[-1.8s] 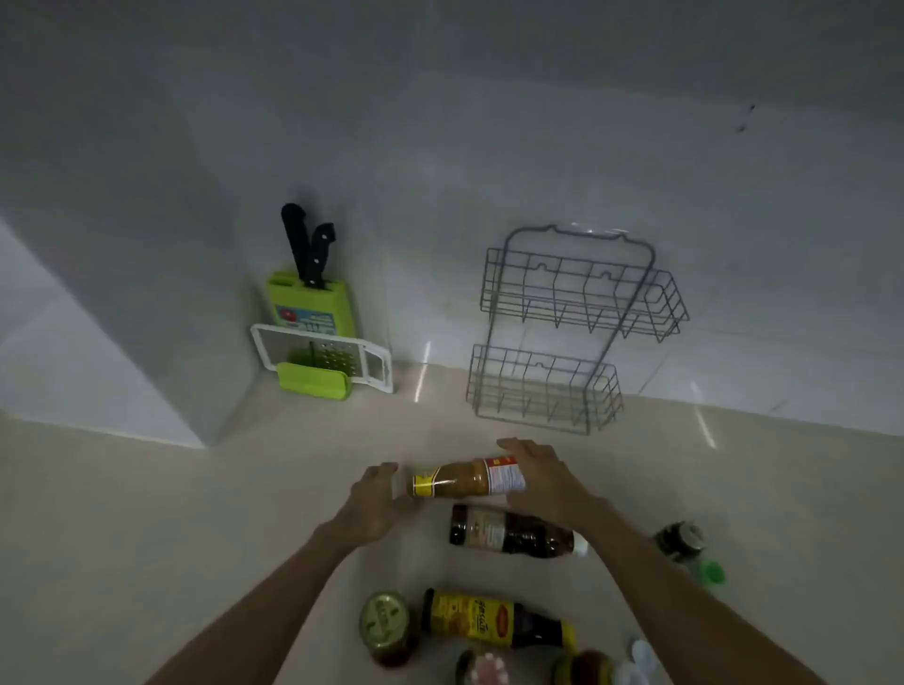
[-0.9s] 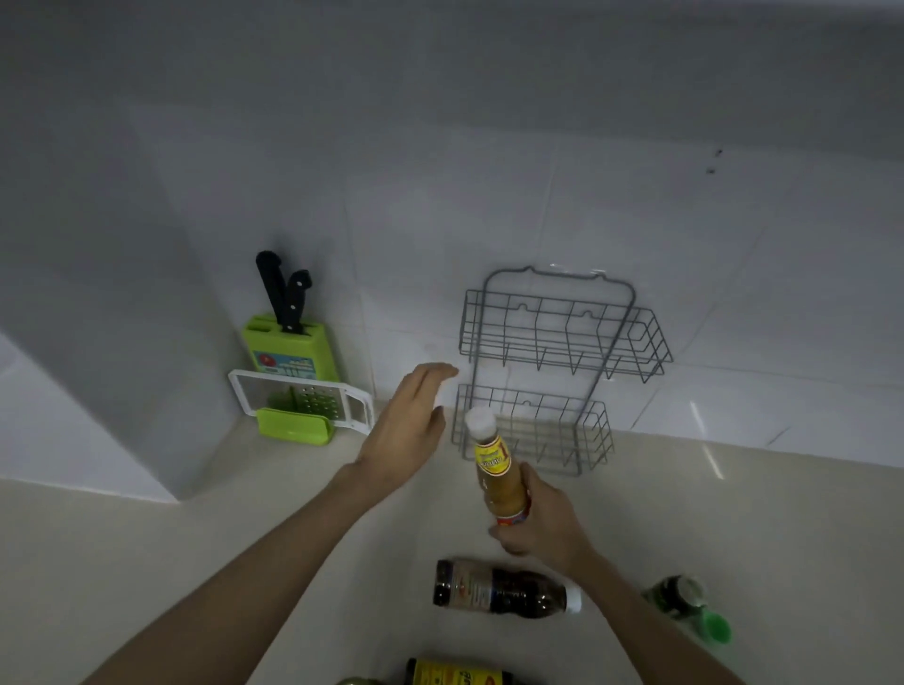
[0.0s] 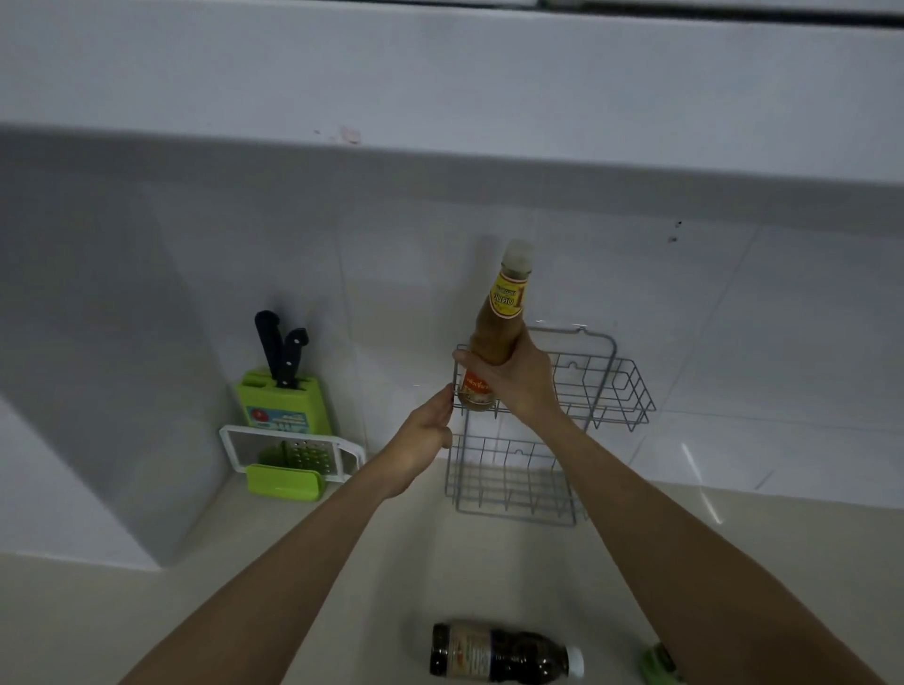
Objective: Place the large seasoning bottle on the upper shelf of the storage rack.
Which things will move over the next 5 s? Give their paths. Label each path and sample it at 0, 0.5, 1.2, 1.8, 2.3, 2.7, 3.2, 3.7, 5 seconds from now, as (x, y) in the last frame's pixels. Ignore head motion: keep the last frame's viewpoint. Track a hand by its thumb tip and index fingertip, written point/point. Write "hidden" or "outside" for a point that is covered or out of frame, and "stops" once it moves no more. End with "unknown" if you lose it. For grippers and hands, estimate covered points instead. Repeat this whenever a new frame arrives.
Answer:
tall brown sauce bottle with yellow and red labels: (497, 328) (481, 330) stops
dark sauce bottle with white cap: (504, 654) (504, 654) (501, 657) (503, 525) (535, 474) (558, 323) (523, 359) stops
Maggi bottle with yellow cap: outside outside outside outside outside outside outside outside (582, 390)
left hand: (441, 449)/(452, 389) (447, 445)/(450, 387) (455, 666)/(455, 646) (482, 594)/(452, 552) (522, 545)/(488, 479) (507, 412)/(466, 335) (492, 425)/(465, 341) (435, 572)/(451, 533) (489, 447)/(480, 399)
right hand: (454, 352)/(488, 329) (449, 365)/(483, 341) outside/(533, 633) (535, 524)/(563, 470) (538, 458)/(569, 437) (546, 319)/(596, 276) (501, 360)/(536, 316) (506, 644)/(501, 608) (572, 397)/(586, 347)

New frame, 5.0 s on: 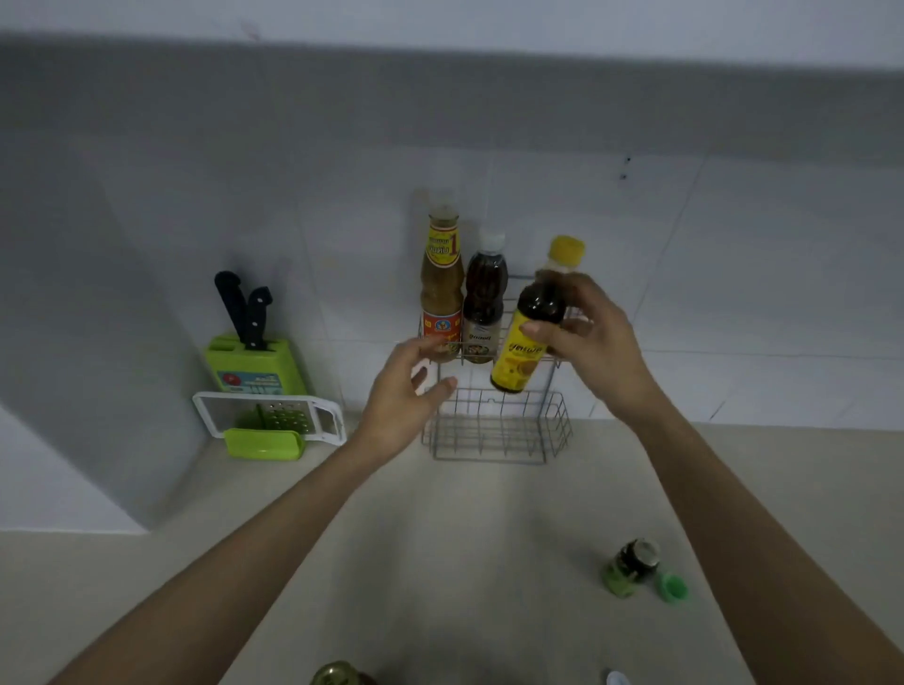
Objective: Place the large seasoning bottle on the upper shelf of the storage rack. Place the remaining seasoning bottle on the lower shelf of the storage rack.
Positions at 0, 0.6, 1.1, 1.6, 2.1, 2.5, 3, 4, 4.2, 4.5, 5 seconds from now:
Maggi bottle with yellow cap: (535, 316) (524, 300) stops
red ketchup bottle with gold cap: (342, 675) (342, 675) (342, 675) outside outside outside outside outside (346, 644) (343, 611) (413, 490)
left hand: (454, 381)/(444, 337) (470, 346)/(437, 288) (410, 410)/(416, 370) outside/(365, 667) (357, 644)/(348, 631) (333, 659)/(356, 624) (352, 650)/(363, 622) (390, 587)/(384, 585) (403, 552)/(396, 549) (411, 515)/(386, 510) (448, 541)/(423, 474)
right hand: (527, 326)/(540, 278) (514, 306)/(521, 271) (534, 327)/(558, 287) outside/(334, 647) (332, 588)/(296, 560) (350, 509)/(281, 505) (332, 508)/(298, 485) (344, 465)/(360, 467) (383, 468)/(380, 438) (333, 458)/(375, 468) (384, 449)/(401, 409)

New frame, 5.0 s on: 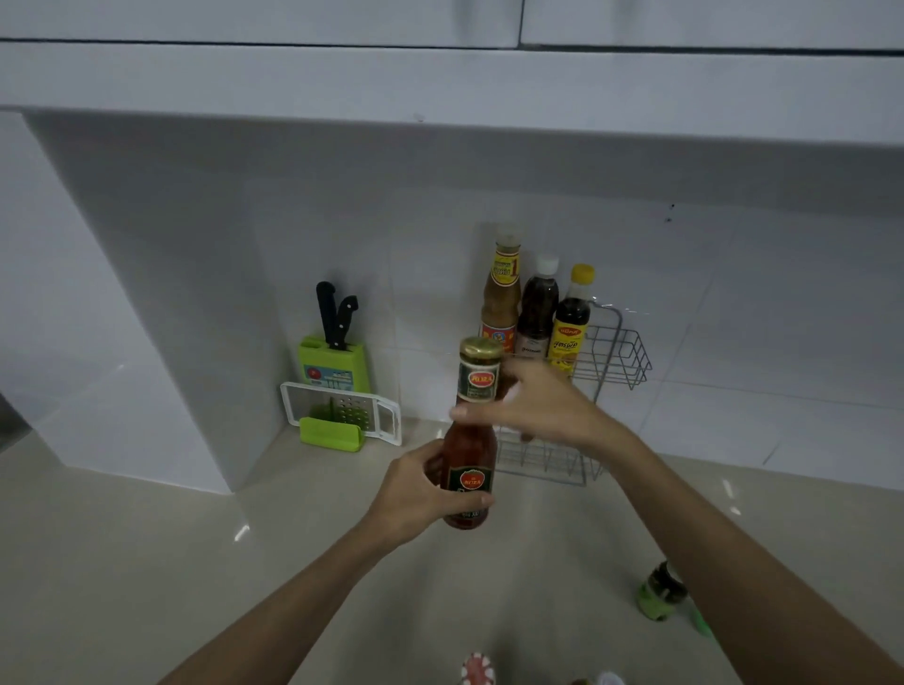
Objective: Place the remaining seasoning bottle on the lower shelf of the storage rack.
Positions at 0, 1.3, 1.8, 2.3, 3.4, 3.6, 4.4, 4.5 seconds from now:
red ketchup bottle with gold cap: (472, 438) (489, 391) (487, 392) (486, 394) (490, 521) stops
dark sauce bottle with red and white cap: (477, 672) hidden hidden hidden outside (459, 636) (452, 556) (459, 534)
left hand: (491, 506)/(473, 454) (458, 460)/(472, 429) (463, 463)/(467, 431) (457, 468)/(455, 438) outside (494, 647)/(490, 639) (498, 557)/(491, 558) (508, 535)/(501, 541)
right hand: (452, 406)/(465, 386) (482, 412)/(493, 392) (490, 415)/(494, 396) (485, 421)/(503, 396) outside/(464, 654) (487, 592)/(465, 566) (466, 456)/(509, 462) (473, 426)/(518, 453)

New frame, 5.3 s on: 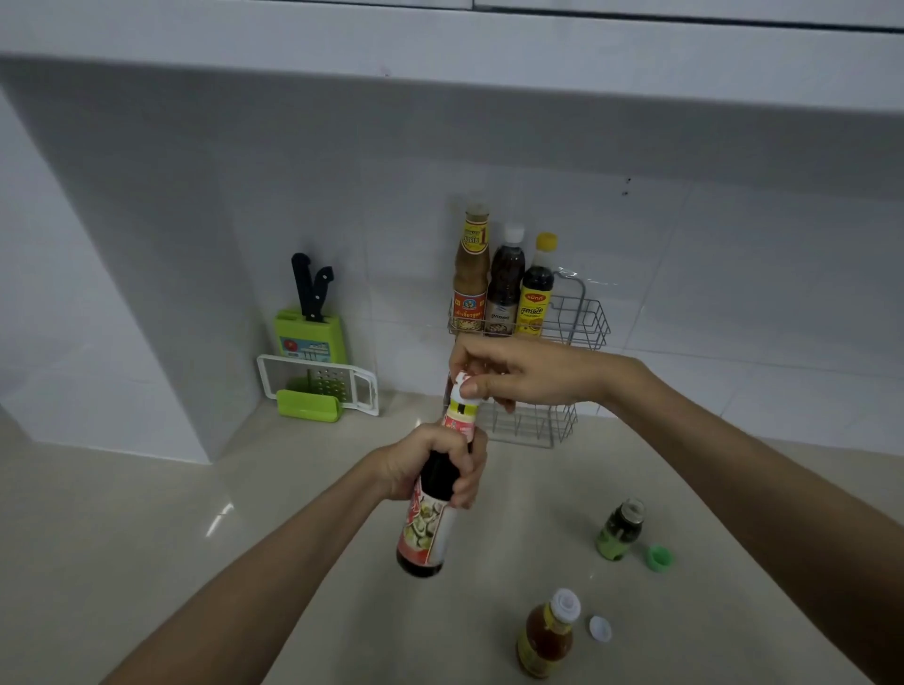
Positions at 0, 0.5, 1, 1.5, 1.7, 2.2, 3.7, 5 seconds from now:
dark sauce bottle with red and white cap: (438, 483) (439, 492) (427, 491) (445, 450) (464, 411) (490, 388) stops
left hand: (470, 472)/(466, 473) (477, 484)/(470, 487) (468, 487)/(458, 487) (484, 427)/(475, 426) (482, 472)/(475, 433) (504, 459)/(494, 423) (459, 422)/(456, 379) (512, 601)/(539, 550)
right hand: (459, 386)/(460, 377) (443, 389)/(470, 398) (442, 399)/(476, 402) (440, 368)/(456, 385) (458, 328)/(472, 347) (480, 397)/(484, 356) (479, 395)/(492, 377) (586, 571)/(572, 548)

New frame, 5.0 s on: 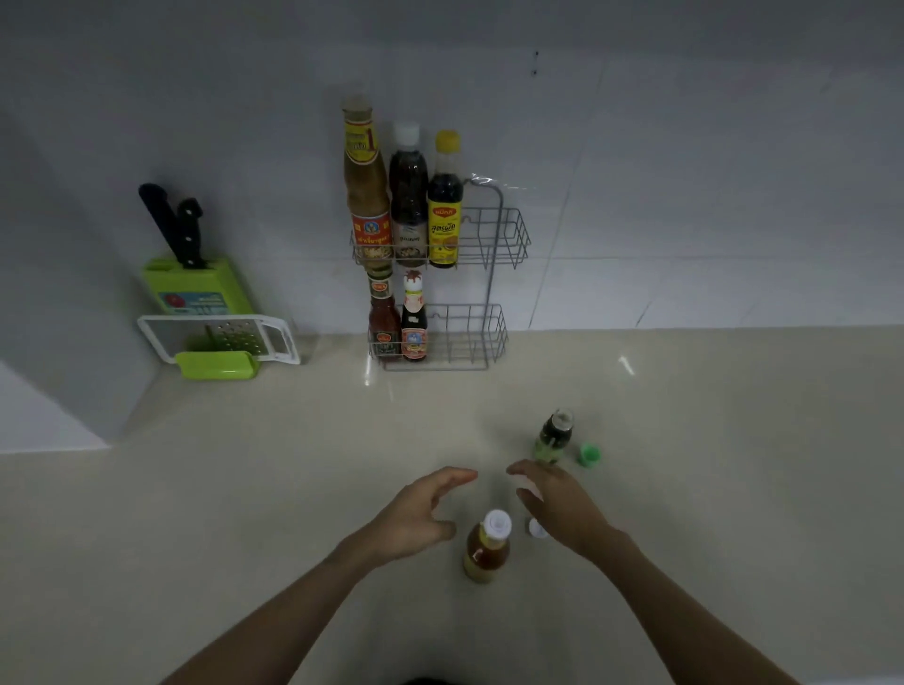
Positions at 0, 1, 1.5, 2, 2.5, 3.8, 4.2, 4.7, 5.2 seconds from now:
orange chili sauce bottle with yellow label: (487, 548) (416, 493) (400, 484) (406, 479) (405, 468) (465, 310) (446, 320) stops
white bottle cap: (537, 528) (432, 407) (451, 389) (456, 395) (441, 386) (484, 288) (452, 292) (444, 289) (445, 288)
left hand: (452, 532)/(476, 479) (442, 481)/(448, 464) (448, 458)/(445, 460) (452, 460)/(449, 463) (444, 444)/(432, 449) (437, 360)/(414, 318) (431, 352)/(417, 312) (422, 357)/(406, 312) (433, 379)/(429, 339)
right hand: (523, 488)/(509, 469) (437, 405)/(437, 402) (428, 367)/(463, 379) (442, 368)/(470, 382) (430, 362)/(461, 375) (452, 313)/(466, 297) (432, 317)/(448, 312) (428, 319)/(441, 311) (524, 345)/(507, 321)

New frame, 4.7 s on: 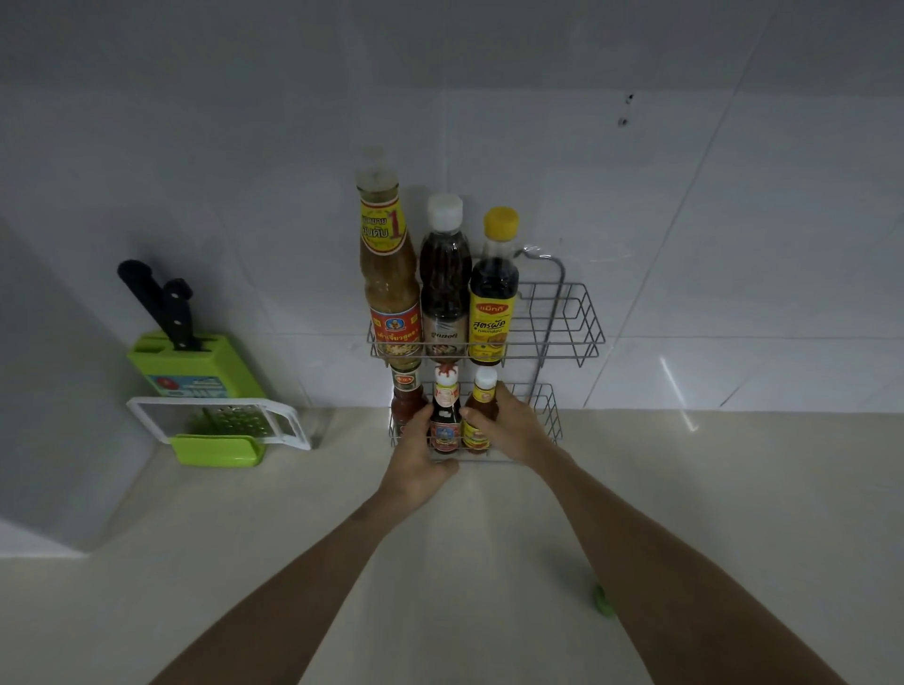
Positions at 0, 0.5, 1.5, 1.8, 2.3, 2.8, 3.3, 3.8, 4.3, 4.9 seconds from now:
small dark bottle with green label: (603, 599) (603, 599) (605, 565) (565, 572) (549, 638) (539, 643) (548, 634) (552, 554) (549, 484) (516, 420)
green bottle cap: (664, 607) (664, 607) (655, 547) (613, 535) (597, 569) (591, 586) (592, 544) (577, 484) (564, 435) (517, 396)
left hand: (454, 466)/(436, 402) (467, 498)/(464, 441) (632, 590)/(624, 560) (595, 595)/(596, 550) (580, 649)/(594, 606) (579, 659)/(587, 606) (592, 647)/(594, 589) (565, 639)/(553, 551) (535, 554)/(499, 470) (509, 468)/(477, 402)
right hand: (463, 411)/(479, 397) (587, 457)/(564, 422) (650, 573)/(658, 534) (619, 576)/(604, 525) (608, 612)/(580, 570) (581, 593)/(564, 541) (571, 551)/(619, 561) (565, 477)/(569, 487) (536, 484)/(547, 449) (509, 432)/(517, 406)

